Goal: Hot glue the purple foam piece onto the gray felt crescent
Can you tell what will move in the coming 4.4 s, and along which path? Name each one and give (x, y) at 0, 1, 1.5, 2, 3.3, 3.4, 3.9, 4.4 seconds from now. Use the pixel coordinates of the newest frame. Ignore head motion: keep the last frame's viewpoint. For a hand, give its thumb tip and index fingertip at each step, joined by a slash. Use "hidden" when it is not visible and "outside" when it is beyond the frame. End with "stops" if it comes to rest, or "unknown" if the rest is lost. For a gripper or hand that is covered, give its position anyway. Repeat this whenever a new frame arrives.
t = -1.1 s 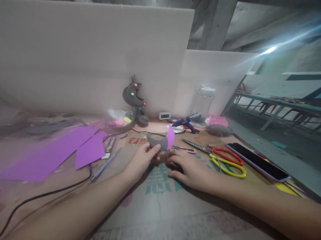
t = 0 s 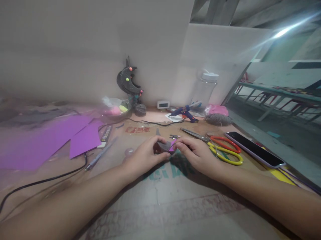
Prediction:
gray felt crescent: (165, 146) (164, 142) (165, 143) (164, 147) (164, 136) stops
purple foam piece: (173, 146) (174, 144) (172, 146) (171, 155) (178, 138) stops
left hand: (170, 155)/(167, 145) (167, 151)/(162, 146) (161, 141)/(163, 138) (160, 141)/(163, 140) (166, 149)/(166, 138) (166, 147)/(165, 138) (163, 148)/(165, 139) (162, 148)/(165, 140)
right hand: (175, 144)/(174, 151) (179, 137)/(177, 137) (178, 141)/(177, 144) (177, 144)/(176, 147) (177, 138)/(180, 146) (176, 139)/(179, 147) (173, 143)/(176, 152) (173, 143)/(176, 152)

